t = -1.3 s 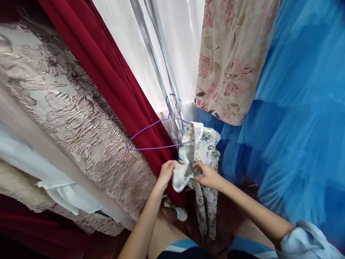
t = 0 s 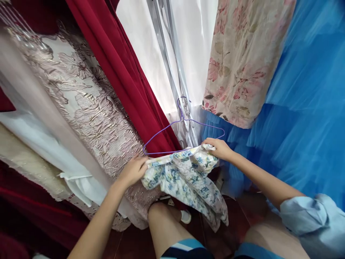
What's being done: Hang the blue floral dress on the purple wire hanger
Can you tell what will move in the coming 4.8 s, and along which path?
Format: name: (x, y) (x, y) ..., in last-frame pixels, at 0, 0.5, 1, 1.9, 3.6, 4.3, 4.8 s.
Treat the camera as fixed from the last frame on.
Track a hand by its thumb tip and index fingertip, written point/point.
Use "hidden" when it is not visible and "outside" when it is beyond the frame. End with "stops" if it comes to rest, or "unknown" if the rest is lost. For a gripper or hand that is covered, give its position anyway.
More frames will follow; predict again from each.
blue floral dress: (186, 180) (184, 172) (186, 170) (202, 168) hidden (196, 180) (198, 174)
purple wire hanger: (183, 133) (183, 133) (186, 131) (188, 125) hidden hidden (197, 125)
left hand: (147, 165)/(150, 167) (138, 162)/(140, 163) (155, 137)/(155, 141) (159, 146)/(156, 147) unknown
right hand: (207, 149)/(201, 148) (204, 150)/(202, 151) (206, 154)/(199, 153) (227, 128)/(221, 122) unknown

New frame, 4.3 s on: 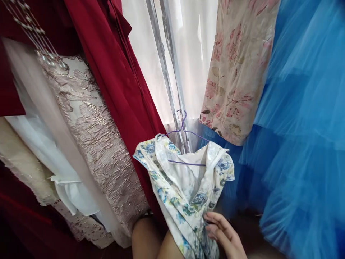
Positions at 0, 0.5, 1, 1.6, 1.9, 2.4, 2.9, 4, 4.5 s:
blue floral dress: (186, 196) (189, 190) (191, 179) (193, 182) (194, 181) (191, 174) (190, 176) (192, 165) (213, 183)
right hand: (211, 224)/(208, 214) (195, 203)/(195, 210) (204, 205)/(208, 215) (208, 213)/(213, 225) (204, 213)/(209, 225) (198, 161)/(197, 169) (195, 139)/(193, 144) (198, 174)/(200, 177) (201, 204)/(197, 190)

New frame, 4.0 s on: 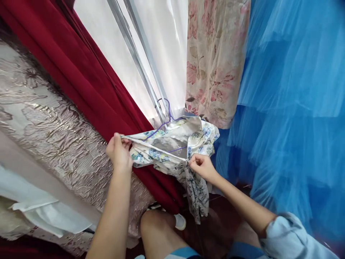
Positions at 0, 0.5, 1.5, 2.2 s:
blue floral dress: (182, 157) (205, 169) (218, 221) (185, 189)
left hand: (118, 134)/(122, 138) (178, 164)/(178, 170) (210, 192)/(213, 192) (137, 180)/(139, 182)
right hand: (189, 164)/(192, 167) (197, 191)/(191, 179) (214, 220)/(206, 208) (194, 138)/(193, 137)

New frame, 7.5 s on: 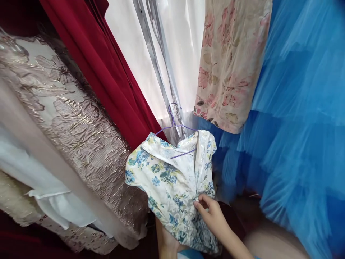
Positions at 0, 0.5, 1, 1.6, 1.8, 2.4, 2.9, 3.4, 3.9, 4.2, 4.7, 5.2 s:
blue floral dress: (178, 187) (179, 189) (181, 186) (190, 178) (187, 178) (191, 177) (192, 176) (190, 178) (187, 181) (184, 183) (197, 177) (203, 210)
left hand: (163, 204)/(172, 196) (167, 211)/(176, 200) (161, 214)/(159, 206) (203, 218)/(201, 228) (209, 231)/(206, 234) (185, 178)/(186, 168) (176, 139)/(179, 144) (154, 140)/(152, 137) (158, 138)/(159, 142) (146, 145)/(148, 151) (171, 163)/(173, 164) (192, 173)/(197, 173)
right hand: (195, 201)/(198, 208) (202, 204)/(206, 211) (207, 212)/(212, 223) (201, 196)/(202, 204) (191, 159)/(192, 163) (189, 145)/(191, 149) (187, 150)/(189, 153) (192, 177)/(195, 180) (196, 178)/(194, 177) (196, 177)/(195, 177) (191, 184)/(189, 178) (192, 183)/(190, 183)

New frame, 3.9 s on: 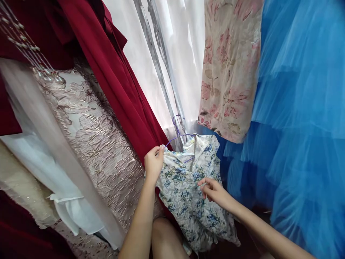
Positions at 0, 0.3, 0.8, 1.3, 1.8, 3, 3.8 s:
blue floral dress: (191, 191) (189, 192) (202, 187) (208, 221) (215, 215) (176, 191) (185, 197)
left hand: (164, 148)/(165, 151) (153, 154)/(155, 159) (177, 172)/(178, 172) (196, 183)/(201, 183) unknown
right hand: (201, 187)/(199, 186) (201, 187)/(200, 187) (196, 194)/(194, 188) (197, 193)/(194, 193) (215, 183)/(216, 182) (195, 166)/(197, 169) (198, 168)/(201, 171)

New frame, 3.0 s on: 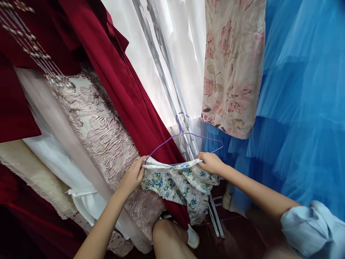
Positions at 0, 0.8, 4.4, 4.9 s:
blue floral dress: (181, 186) (190, 191) (191, 191) (197, 196)
left hand: (143, 167)/(147, 157) (152, 154)/(157, 154) (223, 160)/(225, 172) (192, 207)/(198, 200)

